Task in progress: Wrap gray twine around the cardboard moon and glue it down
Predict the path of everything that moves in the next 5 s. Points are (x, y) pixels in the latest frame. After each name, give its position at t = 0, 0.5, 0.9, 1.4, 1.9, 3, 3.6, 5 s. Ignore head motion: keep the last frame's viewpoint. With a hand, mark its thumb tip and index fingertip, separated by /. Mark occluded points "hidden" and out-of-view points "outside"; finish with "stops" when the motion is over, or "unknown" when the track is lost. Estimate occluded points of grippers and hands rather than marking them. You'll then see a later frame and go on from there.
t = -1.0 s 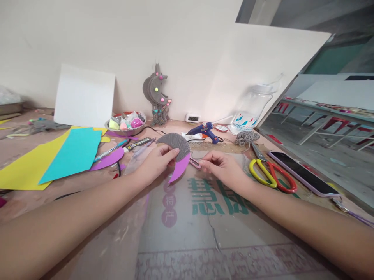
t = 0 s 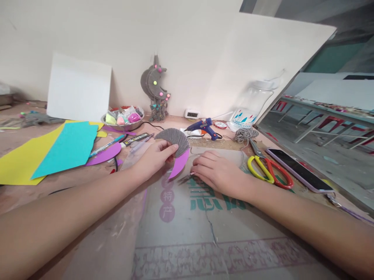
purple cardboard moon wrapped in gray twine: (181, 143) (188, 155) (189, 161) (189, 163) (184, 149) (183, 146) (185, 148) (188, 153)
pink thread snips: (188, 178) (204, 157) (197, 158) (197, 159) (203, 155) (196, 192) (205, 157) (202, 160)
left hand: (179, 145)/(173, 157) (186, 160)/(179, 167) (187, 166)/(179, 172) (187, 168)/(180, 173) (181, 151)/(173, 161) (182, 147)/(173, 158) (182, 150)/(173, 159) (185, 155)/(176, 164)
right hand: (199, 174)/(193, 174) (203, 161)/(197, 150) (198, 164)/(197, 155) (198, 164)/(197, 158) (205, 158)/(202, 152) (199, 199)/(197, 189) (204, 162)/(202, 155) (201, 164)/(200, 160)

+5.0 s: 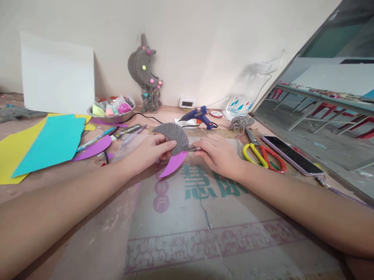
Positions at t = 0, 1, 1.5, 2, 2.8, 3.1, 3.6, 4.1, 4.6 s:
pink thread snips: (196, 149) (194, 149) (194, 150) (194, 151) (187, 191) stops
right hand: (195, 153)/(194, 149) (195, 152)/(194, 149) (194, 154)/(194, 149) (194, 155)/(193, 150) (192, 148)/(188, 137) (189, 151)/(186, 153) (192, 145)/(187, 148) (197, 143)/(192, 140) (195, 144)/(192, 149)

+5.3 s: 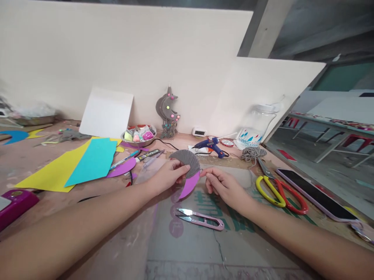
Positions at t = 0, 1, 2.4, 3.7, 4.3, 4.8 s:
purple cardboard moon wrapped in gray twine: (193, 166) (190, 169) (186, 163) stops
blue hot glue gun: (209, 144) (209, 144) hidden (219, 180) stops
right hand: (207, 174)/(202, 179) (210, 183)/(208, 183) unknown

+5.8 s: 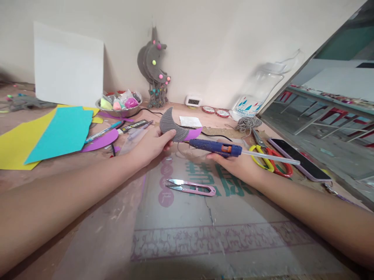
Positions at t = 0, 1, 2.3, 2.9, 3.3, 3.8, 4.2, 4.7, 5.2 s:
blue hot glue gun: (215, 148) (216, 146) (222, 139) (222, 139) (221, 140) (241, 117) (212, 105) (207, 112) (207, 112)
left hand: (178, 131)/(173, 139) (177, 131)/(173, 139) (177, 132)/(172, 142) (178, 132)/(173, 141) (178, 131)/(173, 140) (178, 131)/(173, 140) (180, 131)/(175, 133) (175, 129)/(176, 132) (180, 144)/(179, 132)
right hand: (207, 154)/(216, 156) (208, 153)/(212, 153) (213, 145)/(211, 141) (214, 144)/(211, 139) (213, 147)/(212, 144) (232, 123)/(226, 129) (210, 111)/(211, 117) (216, 123)/(216, 121) (198, 154)/(196, 157)

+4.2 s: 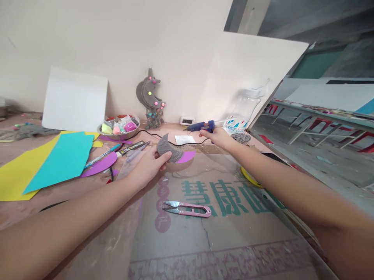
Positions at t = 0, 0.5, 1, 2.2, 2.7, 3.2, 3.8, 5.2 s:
purple cardboard moon wrapped in gray twine: (172, 153) (172, 153) (176, 154) (180, 160) (180, 162) (181, 161) (182, 163) (176, 165)
blue hot glue gun: (202, 127) (198, 133) stops
left hand: (173, 153)/(169, 155) (169, 151)/(170, 153) (174, 165)/(173, 153) (182, 169)/(176, 162) (173, 156)/(177, 162) (183, 172)/(178, 161) (183, 173)/(178, 166) (167, 159)/(172, 163)
right hand: (200, 132)/(202, 136) (206, 142)/(207, 140) (191, 174)/(190, 176) (199, 159)/(199, 161) (198, 160)/(198, 162) (197, 161)/(197, 163) (198, 161)/(197, 162) (205, 152)/(200, 153)

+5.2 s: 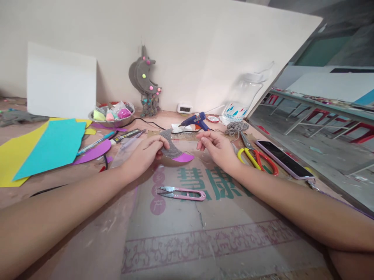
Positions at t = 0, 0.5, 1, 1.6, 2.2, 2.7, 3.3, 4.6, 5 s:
left hand: (163, 146)/(168, 150) (166, 145)/(167, 132) (167, 145)/(165, 129) (167, 147)/(167, 129) (167, 148)/(169, 129) (164, 146)/(167, 138) (163, 144)/(162, 142) (165, 146)/(172, 139) (167, 147)/(175, 138)
right hand: (202, 139)/(197, 140) (198, 144)/(197, 148) (200, 143)/(196, 141) (201, 144)/(196, 137) (201, 146)/(196, 138) (201, 144)/(198, 140) (200, 143)/(197, 143) (190, 153)/(191, 155) (190, 152)/(191, 154)

